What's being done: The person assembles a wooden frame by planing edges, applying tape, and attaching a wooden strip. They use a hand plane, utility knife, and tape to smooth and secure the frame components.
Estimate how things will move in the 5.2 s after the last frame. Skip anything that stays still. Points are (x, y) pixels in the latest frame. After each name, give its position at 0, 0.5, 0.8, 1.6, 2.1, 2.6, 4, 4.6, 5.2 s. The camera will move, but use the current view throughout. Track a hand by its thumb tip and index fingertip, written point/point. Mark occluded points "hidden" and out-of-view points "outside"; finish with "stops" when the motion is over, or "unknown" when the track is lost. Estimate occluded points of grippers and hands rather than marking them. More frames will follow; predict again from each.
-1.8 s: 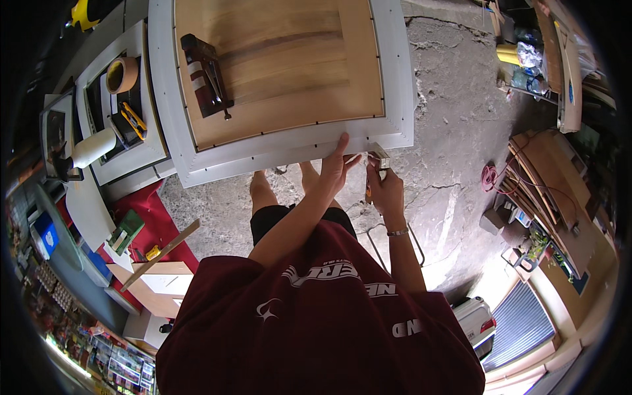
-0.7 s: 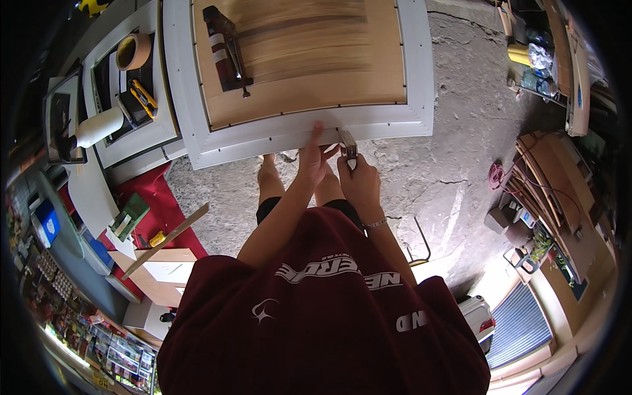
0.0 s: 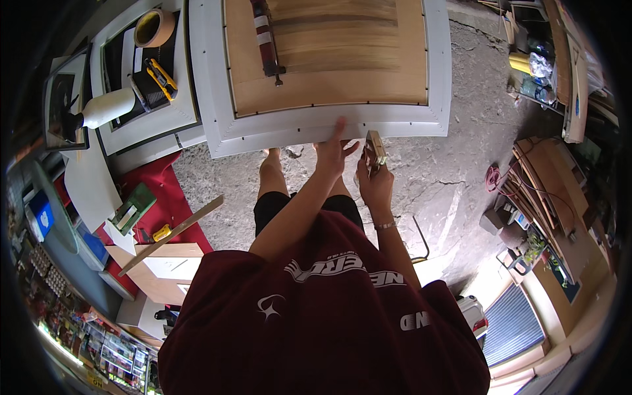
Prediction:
small silver staple gun: (374, 151) (313, 145) (316, 146) (267, 150) (278, 156) (183, 218) hidden hidden hidden
dark red staple gun: (266, 38) (266, 38) (266, 38) (266, 38) (266, 38) (266, 38) (291, 30) outside outside
left hand: (336, 120)/(335, 119) (287, 123)/(287, 121) (289, 124)/(287, 119) (241, 133)/(250, 128) (252, 135)/(261, 130) (187, 215)/(186, 199) (156, 149)/(138, 154) outside outside
right hand: (358, 160)/(365, 161) (301, 155)/(313, 155) (302, 151)/(312, 158) (255, 161)/(269, 164) (262, 171)/(272, 166) (191, 234)/(177, 210) (292, 52)/(287, 43) outside outside

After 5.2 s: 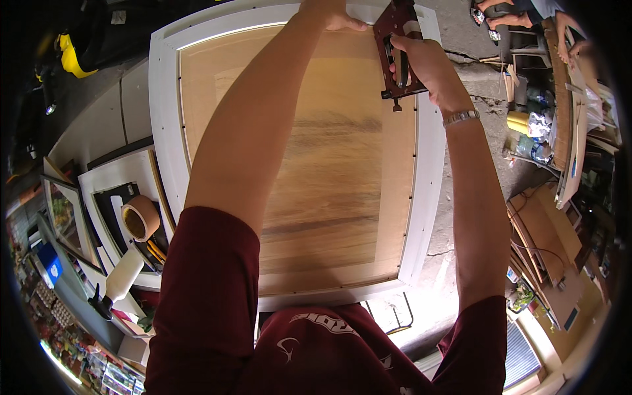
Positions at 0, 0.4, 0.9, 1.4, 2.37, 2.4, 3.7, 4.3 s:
dark red staple gun: (400, 51) (397, 52) (340, 45) (327, 55) (216, 80) (213, 80) (311, 202) (297, 221)
left hand: (363, 29)/outside (366, 31)/outside (322, 25)/outside (304, 26)/outside (213, 44)/(203, 10) (211, 44)/(201, 11) (249, 290)/(243, 284) (253, 359)/(249, 352)
right hand: (393, 40)/(392, 57) (386, 47)/(391, 64) (332, 45)/(336, 58) (320, 55)/(323, 67) (218, 82)/(229, 90) (211, 81)/(224, 89) (302, 210)/(331, 189) (160, 204)/(148, 194)

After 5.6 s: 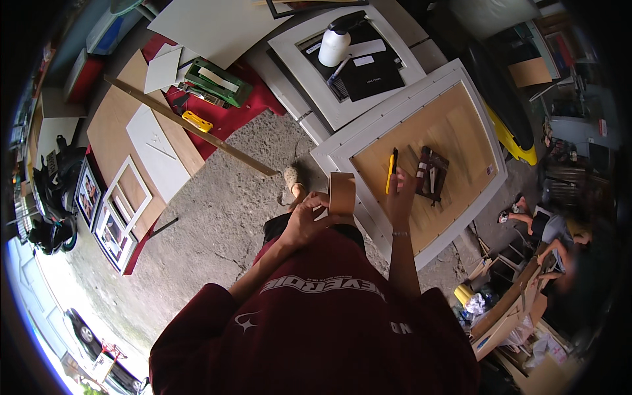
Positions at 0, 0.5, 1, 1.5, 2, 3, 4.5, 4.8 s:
roll of brown tape: (342, 194) (382, 251) (421, 282) (413, 274) (395, 272) (379, 257) (383, 234) (383, 235)
left hand: (336, 220)/(332, 210) (370, 265)/(368, 259) (404, 291)/(404, 284) (403, 279)/(395, 267) (387, 259)/(387, 255) (329, 181)/(329, 178) (309, 149)/(305, 137) (310, 149)/(305, 138)
right hand: (387, 179)/(395, 170) (402, 246)/(403, 244) (433, 283)/(434, 282) (404, 286)/(409, 278) (394, 281)/(396, 273) (376, 257)/(384, 259) (381, 236)/(388, 242) (381, 237)/(388, 244)

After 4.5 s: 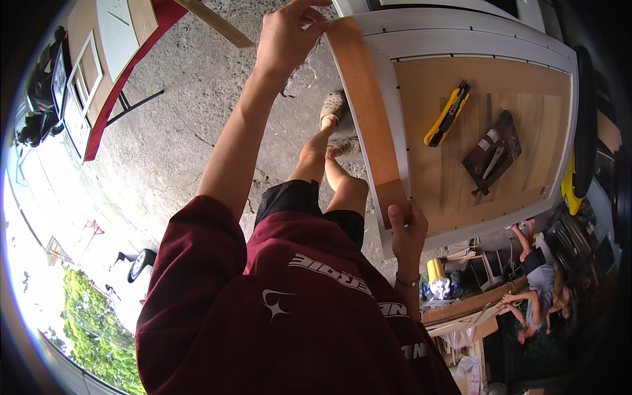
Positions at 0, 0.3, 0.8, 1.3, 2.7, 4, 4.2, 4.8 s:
roll of brown tape: (393, 203) (393, 204) (391, 203) (392, 204) (393, 268) (385, 295) (397, 319) (392, 272)
left hand: (327, 24)/(326, 3) (328, 24)/(326, 4) (340, 13)/(324, 6) (368, 3)/(346, 4) (339, 48)/(339, 15) (342, 60)/(347, 27) (336, 58)/(344, 28) (346, 55)/(347, 24)
right hand: (390, 204)/(395, 215) (388, 205)/(394, 217) (384, 206)/(391, 214) (380, 209)/(394, 218) (382, 270)/(389, 279) (379, 301)/(388, 289) (394, 319)/(399, 307) (379, 274)/(388, 279)

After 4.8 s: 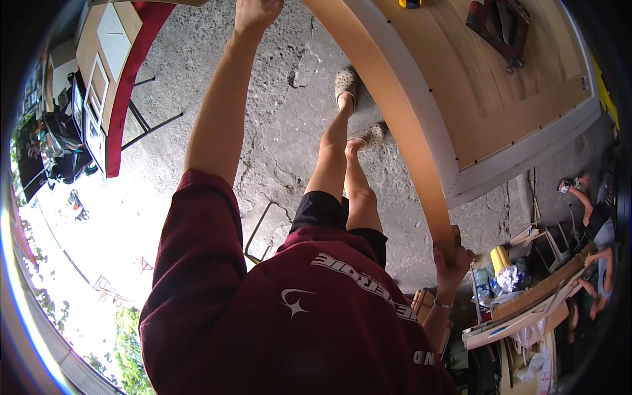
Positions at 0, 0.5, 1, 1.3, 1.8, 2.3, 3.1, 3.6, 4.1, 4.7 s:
roll of brown tape: (449, 244) (449, 236) (452, 232) (453, 230) (454, 230) (453, 232) (442, 215) hidden hidden hidden
yellow and black utility knife: (411, 3) (411, 3) (411, 3) (411, 3) (411, 3) (411, 3) (411, 3) (411, 3) (411, 3) (463, 64)
right hand: (433, 250)/(446, 255) (433, 243)/(450, 235) (434, 238)/(448, 242) (434, 238)/(447, 241) (436, 237)/(448, 242) (435, 239)/(448, 248) (430, 216)/(442, 213) (459, 211)/(468, 206) outside (459, 43)/(470, 46)

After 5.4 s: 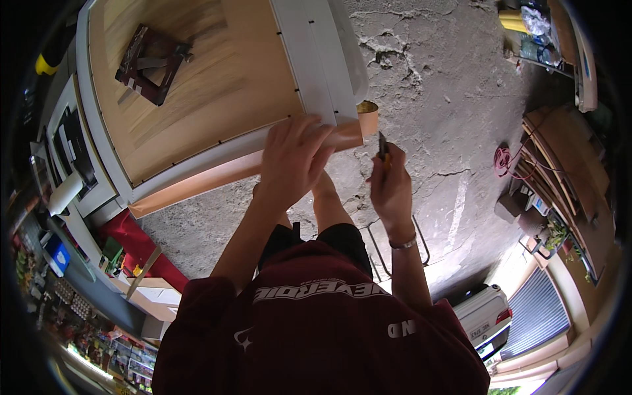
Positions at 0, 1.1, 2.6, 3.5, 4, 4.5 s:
roll of brown tape: (367, 118) (367, 118) (387, 117) (366, 119) stops
yellow and black utility knife: (383, 154) (362, 136) (412, 127) (367, 140) (371, 165) (381, 122)
left hand: (323, 146)/(324, 127) (333, 137)/(338, 116) (342, 135)/(339, 118) (345, 140)/(343, 122) (344, 134)/(343, 117) (346, 136)/(342, 117)
right hand: (378, 159)/(383, 144) (356, 150)/(364, 130) (406, 131)/(400, 107) (365, 151)/(368, 135) (368, 173)/(373, 161) (367, 131)/(368, 105)

